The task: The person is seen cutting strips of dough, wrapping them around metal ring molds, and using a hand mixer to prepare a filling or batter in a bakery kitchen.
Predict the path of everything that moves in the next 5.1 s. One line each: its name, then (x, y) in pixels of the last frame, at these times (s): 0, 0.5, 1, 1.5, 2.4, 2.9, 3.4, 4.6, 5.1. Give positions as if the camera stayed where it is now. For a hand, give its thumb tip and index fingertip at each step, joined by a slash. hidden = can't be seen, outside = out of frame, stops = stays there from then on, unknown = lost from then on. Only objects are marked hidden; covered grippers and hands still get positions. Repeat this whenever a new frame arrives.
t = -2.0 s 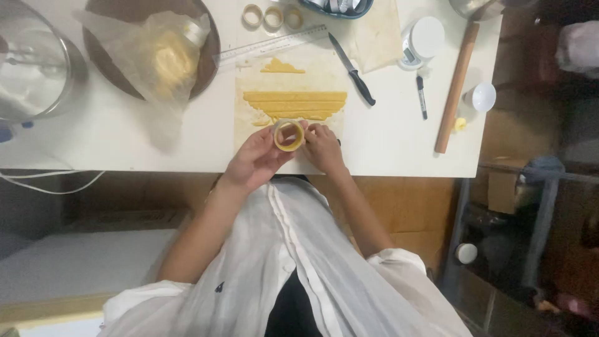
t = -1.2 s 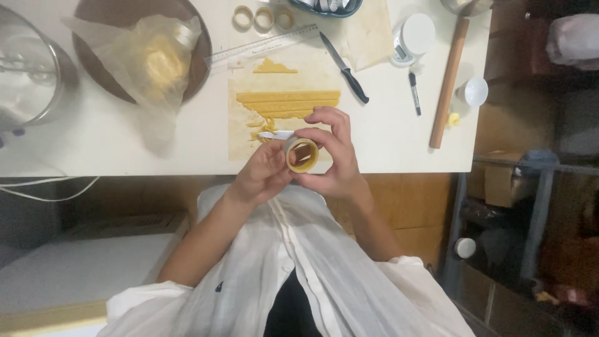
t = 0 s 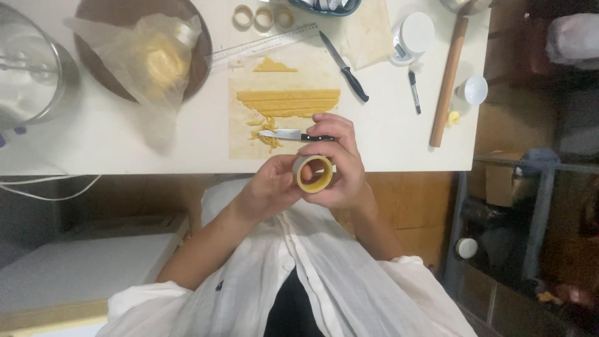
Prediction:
dough-lined metal ring mold: (314, 173) (313, 176) (311, 173) (316, 176) (319, 171) (318, 160) (318, 160) (341, 180) (273, 114)
left hand: (291, 176)/(310, 172) (288, 174)/(318, 170) (290, 173)/(315, 169) (293, 171)/(319, 165) (296, 174)/(310, 178) (301, 159)/(309, 152) (293, 157)/(319, 142) (335, 196)/(337, 162) (281, 124)/(265, 94)
right hand: (295, 180)/(306, 149) (300, 180)/(302, 154) (296, 185)/(304, 147) (301, 182)/(304, 155) (300, 177)/(311, 149) (305, 168)/(314, 138) (305, 187)/(306, 138) (338, 173)/(315, 171) (315, 149)/(312, 157)

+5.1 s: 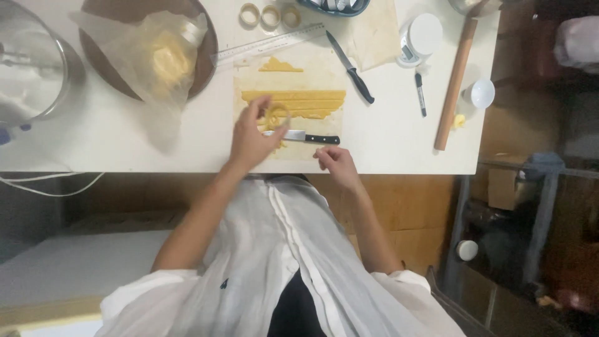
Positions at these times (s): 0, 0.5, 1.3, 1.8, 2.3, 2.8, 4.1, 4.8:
dough-lined metal ring mold: (277, 117) (235, 42) stops
knife with riveted black handle: (301, 137) (301, 137) (312, 144) (323, 147) (315, 133) (300, 131) (323, 148) (304, 144)
left hand: (285, 127)/(268, 98) (241, 44)/(230, 20) (273, 152)/(275, 140) (261, 123)/(263, 113) (274, 107)/(277, 102) (273, 107)/(280, 99) (290, 107)/(291, 106) (293, 104)/(292, 103)
right hand: (318, 152)/(316, 159) (320, 155)/(323, 144) (322, 153)/(322, 145) (332, 158)/(333, 149) (321, 150)/(323, 140) (300, 146)/(303, 127) (330, 164)/(330, 154) (315, 157)/(311, 146)

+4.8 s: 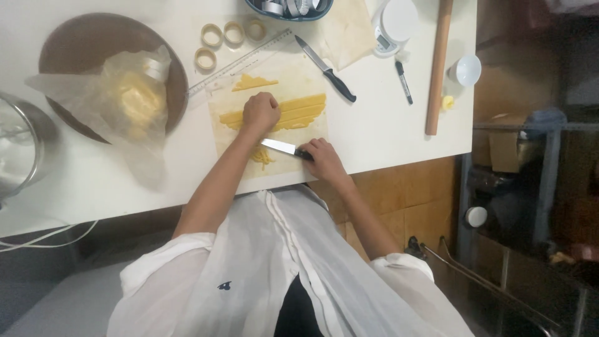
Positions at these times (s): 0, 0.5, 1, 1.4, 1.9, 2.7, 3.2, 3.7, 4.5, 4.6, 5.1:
yellow dough strip: (301, 100) (313, 91) (347, 89) (363, 124) (370, 133) (309, 156) (300, 158) (295, 160) (289, 154) stops
left hand: (276, 108)/(274, 108) (303, 86)/(306, 85) (286, 22)/(284, 25) outside (287, 148)/(284, 144) (289, 165)/(299, 148) (295, 160)/(298, 159) (285, 170)/(288, 166) (284, 158)/(281, 155) (284, 155)/(282, 154) (284, 159)/(281, 159)
right hand: (306, 161)/(301, 150) (316, 99)/(302, 83) (351, 89)/(345, 85) (367, 124)/(362, 121) (374, 132)/(368, 131) (312, 161)/(309, 157) (313, 162)/(303, 151) (303, 167)/(289, 156) (289, 158)/(291, 153) stops

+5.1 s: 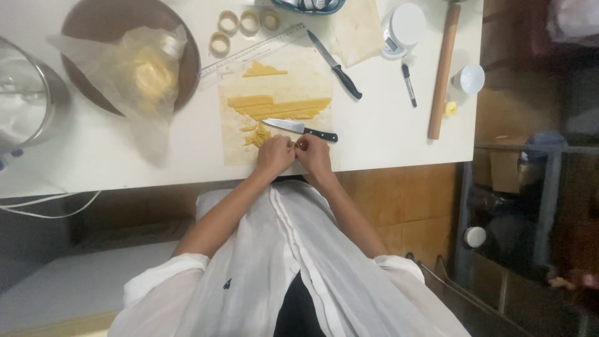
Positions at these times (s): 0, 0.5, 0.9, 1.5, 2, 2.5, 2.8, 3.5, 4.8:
metal ring mold: (294, 148) (293, 149) (291, 148) (292, 144) (289, 145) (289, 146) (289, 145) (286, 145) (282, 144)
yellow dough strip: (297, 145) (295, 146) (292, 144) (293, 141) (289, 142) (290, 143) (289, 142) (284, 144) (281, 144)
left hand: (292, 147)/(289, 148) (290, 146)/(288, 142) (286, 145)/(284, 145) (288, 140)/(283, 134) (283, 143)/(279, 142) (285, 144)/(280, 144) (284, 142)/(280, 141) (279, 149)/(275, 147) (276, 145)/(271, 139)
right hand: (296, 147)/(300, 142) (296, 147)/(298, 143) (296, 144)/(301, 140) (292, 142)/(297, 140) (294, 141)/(299, 139) (293, 143)/(297, 140) (293, 142)/(298, 139) (290, 141)/(295, 140) (285, 139)/(290, 138)

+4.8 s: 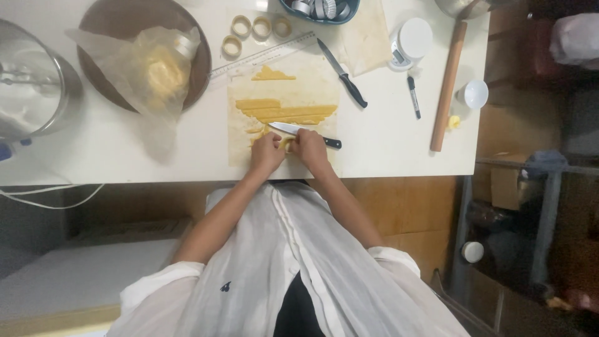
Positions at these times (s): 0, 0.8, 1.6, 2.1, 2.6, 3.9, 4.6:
metal ring mold: (289, 146) (289, 141) (287, 142) (286, 139) (310, 134) (336, 160) (345, 167)
yellow dough strip: (288, 146) (290, 140) (287, 142) (286, 139) (316, 135) (329, 158) (336, 165)
left hand: (283, 146)/(279, 140) (283, 143)/(282, 140) (283, 144)/(282, 139) (285, 142)/(283, 136) (266, 134)/(266, 129) (335, 182)/(329, 174) (342, 190)/(334, 178)
right hand: (293, 141)/(297, 140) (289, 141)/(295, 138) (288, 145)/(287, 142) (289, 147)/(289, 142) (311, 130)/(307, 123) (343, 162)/(352, 129) (330, 180)/(344, 149)

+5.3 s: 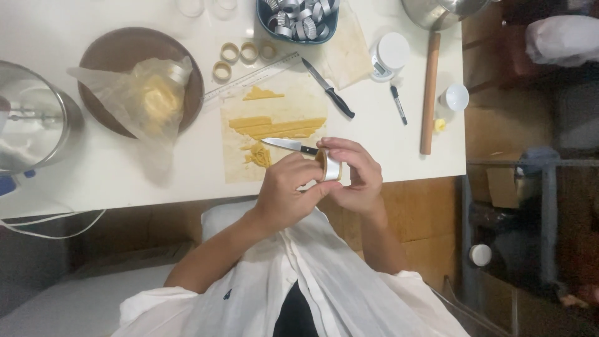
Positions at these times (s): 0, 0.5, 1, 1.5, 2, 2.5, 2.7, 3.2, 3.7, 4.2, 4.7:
metal ring mold: (331, 165) (332, 164) (336, 166) (337, 167) (339, 167) (337, 168) (336, 167) (338, 166) (337, 164) (330, 160) (285, 159)
yellow dough strip: (323, 164) (324, 162) (327, 163) (329, 164) (330, 164) (329, 165) (329, 165) (330, 163) (329, 162) (325, 156) (285, 165)
left hand: (334, 186)/(323, 181) (333, 183)/(327, 178) (334, 183)/(329, 180) (336, 185)/(333, 179) (338, 185)/(333, 180) (337, 182)/(330, 183) (337, 183)/(328, 182) (335, 180)/(331, 180) (336, 180)/(333, 176) (330, 172)/(323, 172) (287, 167)/(288, 169)
right hand: (320, 178)/(330, 155) (322, 180)/(334, 151) (324, 179)/(335, 149) (325, 182)/(339, 146) (325, 183)/(340, 147) (324, 180)/(338, 148) (324, 179)/(337, 147) (324, 178)/(338, 146) (326, 178)/(338, 147) (323, 173)/(330, 143) (316, 147)/(321, 126)

